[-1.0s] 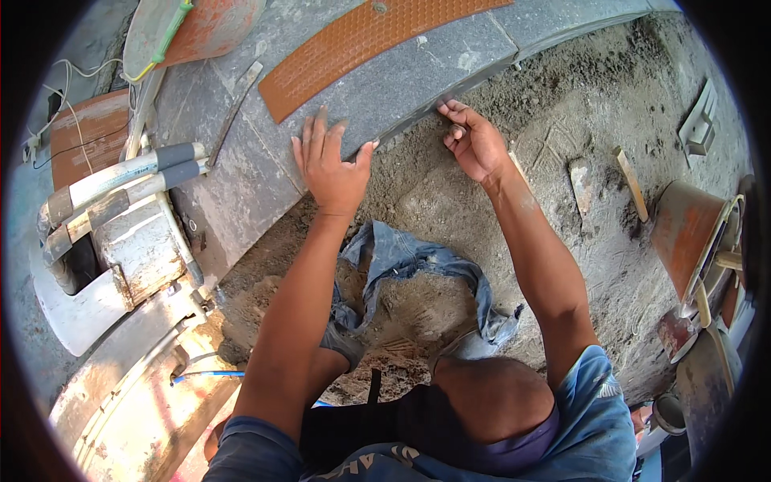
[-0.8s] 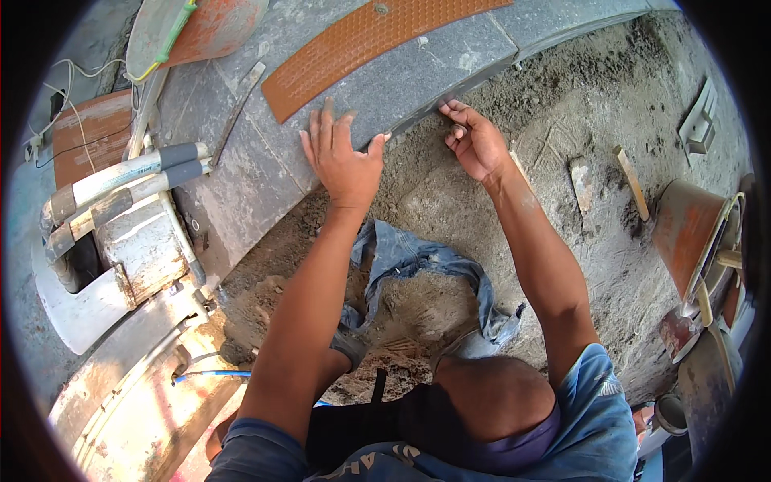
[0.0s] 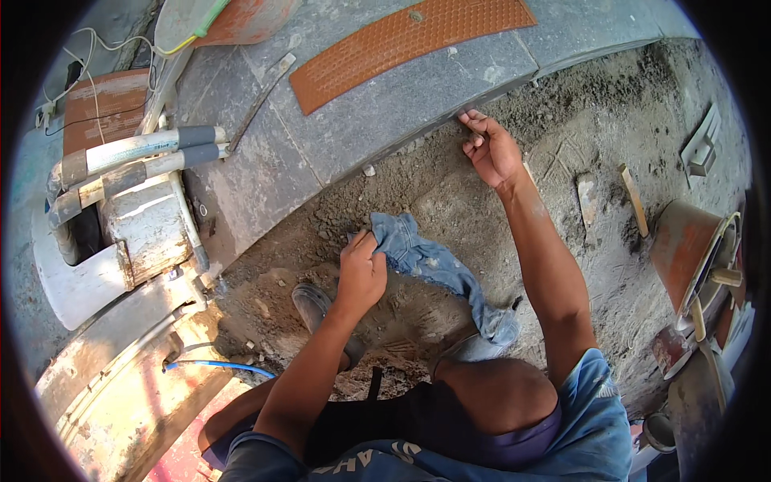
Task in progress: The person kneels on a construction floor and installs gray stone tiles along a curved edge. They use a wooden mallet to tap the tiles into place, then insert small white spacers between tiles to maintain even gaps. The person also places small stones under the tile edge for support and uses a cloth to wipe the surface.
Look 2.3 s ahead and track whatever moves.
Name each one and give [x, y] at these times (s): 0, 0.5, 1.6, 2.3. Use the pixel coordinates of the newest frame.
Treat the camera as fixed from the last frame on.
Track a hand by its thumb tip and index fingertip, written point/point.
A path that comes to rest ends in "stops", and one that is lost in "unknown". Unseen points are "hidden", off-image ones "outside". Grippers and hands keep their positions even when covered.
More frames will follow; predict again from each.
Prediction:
blue cloth rag: [436, 265] [441, 226] [442, 203] [392, 238]
left hand: [380, 251]/[386, 235] [408, 181]/[410, 166] [403, 148]/[413, 128] [325, 251]/[317, 247]

